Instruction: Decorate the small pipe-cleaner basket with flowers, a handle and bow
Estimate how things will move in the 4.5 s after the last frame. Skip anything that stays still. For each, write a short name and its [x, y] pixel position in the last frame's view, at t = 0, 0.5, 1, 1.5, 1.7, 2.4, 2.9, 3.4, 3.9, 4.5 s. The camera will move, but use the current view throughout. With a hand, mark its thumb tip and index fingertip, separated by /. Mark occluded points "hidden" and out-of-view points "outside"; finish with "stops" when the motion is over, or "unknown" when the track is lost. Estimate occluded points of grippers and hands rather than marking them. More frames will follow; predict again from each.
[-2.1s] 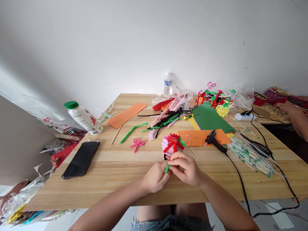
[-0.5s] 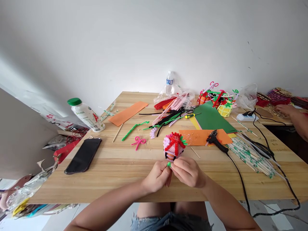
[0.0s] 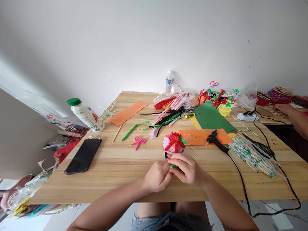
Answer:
small green pipe-cleaner flower: [172, 167] [171, 178] [170, 168] [171, 167] [173, 166] [174, 159] [171, 159] [168, 162] [169, 160] [171, 164]
left hand: [172, 170]/[171, 176] [175, 181]/[175, 184] [172, 170]/[172, 178] [172, 166]/[172, 176] [174, 163]/[174, 173] [170, 161]/[175, 153] [172, 160]/[176, 164] [171, 164]/[174, 152] [173, 161]/[174, 158] [172, 158]/[171, 160]
right hand: [173, 168]/[169, 166] [179, 181]/[170, 179] [175, 168]/[171, 165] [175, 164]/[170, 165] [175, 160]/[171, 161] [176, 160]/[172, 156] [174, 159]/[170, 157] [176, 159]/[169, 158] [174, 158]/[170, 160] [176, 159]/[172, 154]

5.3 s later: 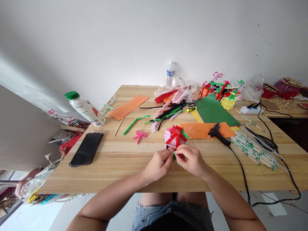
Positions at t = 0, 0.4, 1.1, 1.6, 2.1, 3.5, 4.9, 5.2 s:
small green pipe-cleaner flower: [174, 157] [174, 157] [172, 152] [172, 150] [178, 158] [167, 147] [220, 154] [217, 150]
black hot glue gun: [218, 133] [218, 133] [218, 133] [218, 133] [218, 133] [216, 132] [220, 128] [249, 125]
left hand: [173, 156]/[171, 166] [174, 158]/[170, 171] [172, 154]/[173, 148] [170, 151]/[169, 150] [178, 159]/[177, 163] [168, 146]/[168, 151] [216, 154]/[215, 153] [214, 150]/[214, 148]
right hand: [178, 153]/[174, 156] [177, 155]/[174, 160] [178, 153]/[176, 152] [176, 152]/[179, 151] [180, 153]/[174, 155] [213, 135]/[213, 133] [217, 132]/[218, 135] [251, 126]/[248, 126]

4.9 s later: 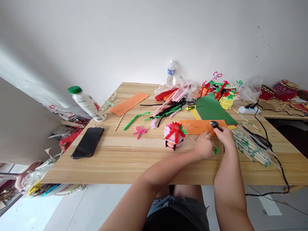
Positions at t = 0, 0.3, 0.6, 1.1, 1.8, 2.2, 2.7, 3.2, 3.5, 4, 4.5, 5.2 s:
small green pipe-cleaner flower: [216, 151] [214, 148] [216, 159] [159, 146] [168, 159] stops
black hot glue gun: [217, 126] [244, 123] [276, 131] [200, 152] [196, 161] [197, 161] [197, 161] [195, 162] [196, 162] [198, 161] stops
left hand: [212, 151]/[212, 151] [211, 148]/[211, 146] [211, 158]/[211, 159] [161, 144]/[160, 148] [169, 157]/[170, 161] stops
right hand: [214, 130]/[215, 133] [246, 125]/[243, 125] [275, 135]/[265, 128] [196, 158]/[190, 154] [192, 168]/[188, 169] unknown

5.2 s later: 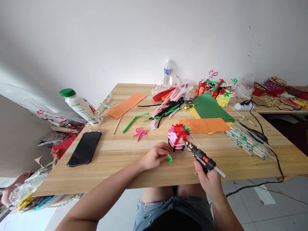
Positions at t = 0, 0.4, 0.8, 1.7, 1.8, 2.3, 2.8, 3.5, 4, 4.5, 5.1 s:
small green pipe-cleaner flower: [170, 158] [170, 159] [170, 159] [169, 158] [169, 158] [172, 163] [170, 159] [164, 150] [178, 144] [181, 147] [180, 151]
black hot glue gun: [202, 158] [201, 158] [203, 160] [232, 152] [243, 136] [209, 125] stops
pink and red pipe-cleaner basket: [179, 138] [179, 138] [179, 138] [179, 138] [179, 138] [179, 138] [175, 137] [170, 135] [171, 132] stops
left hand: [171, 157]/[172, 160] [171, 157]/[172, 160] [171, 157]/[172, 161] [170, 156]/[171, 158] [170, 156]/[172, 159] [172, 161]/[176, 163] [170, 157]/[172, 159] [166, 150]/[166, 153] [183, 143]/[178, 148] [181, 146]/[180, 146] [180, 146]/[178, 148]
right hand: [196, 161]/[197, 166] [195, 162]/[195, 166] [197, 163]/[197, 165] [224, 153]/[215, 150] [227, 138]/[224, 136] [211, 129]/[215, 122] [187, 135]/[184, 136] [182, 133]/[179, 133] [180, 141]/[177, 141] [183, 144]/[184, 145] [184, 149]/[184, 151]

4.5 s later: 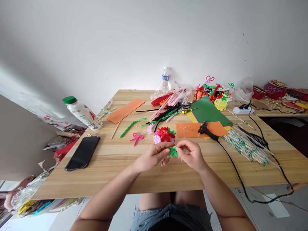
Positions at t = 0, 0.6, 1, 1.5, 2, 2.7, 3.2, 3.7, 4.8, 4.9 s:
small green pipe-cleaner flower: [173, 151] [172, 155] [173, 152] [173, 155] [174, 159] [172, 152] [172, 151] [167, 151] [166, 141] [165, 141]
left hand: [172, 150]/[174, 150] [171, 150]/[171, 153] [172, 150]/[172, 149] [172, 152]/[172, 154] [174, 156]/[172, 158] [172, 153]/[173, 150] [171, 153]/[172, 149] [167, 151]/[168, 150] [162, 140]/[164, 142] [162, 140]/[164, 141]
right hand: [176, 148]/[177, 150] [176, 153]/[175, 156] [177, 152]/[176, 153] [176, 154]/[179, 156] [174, 154]/[169, 151] [175, 149]/[175, 151] [175, 149]/[174, 151] [170, 149]/[170, 150] [168, 142]/[168, 142] [168, 142]/[168, 142]

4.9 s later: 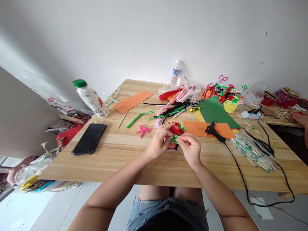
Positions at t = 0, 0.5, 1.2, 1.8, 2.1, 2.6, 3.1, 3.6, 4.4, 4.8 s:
left hand: [172, 136]/[173, 137] [173, 139]/[175, 139] [175, 144]/[173, 138] stops

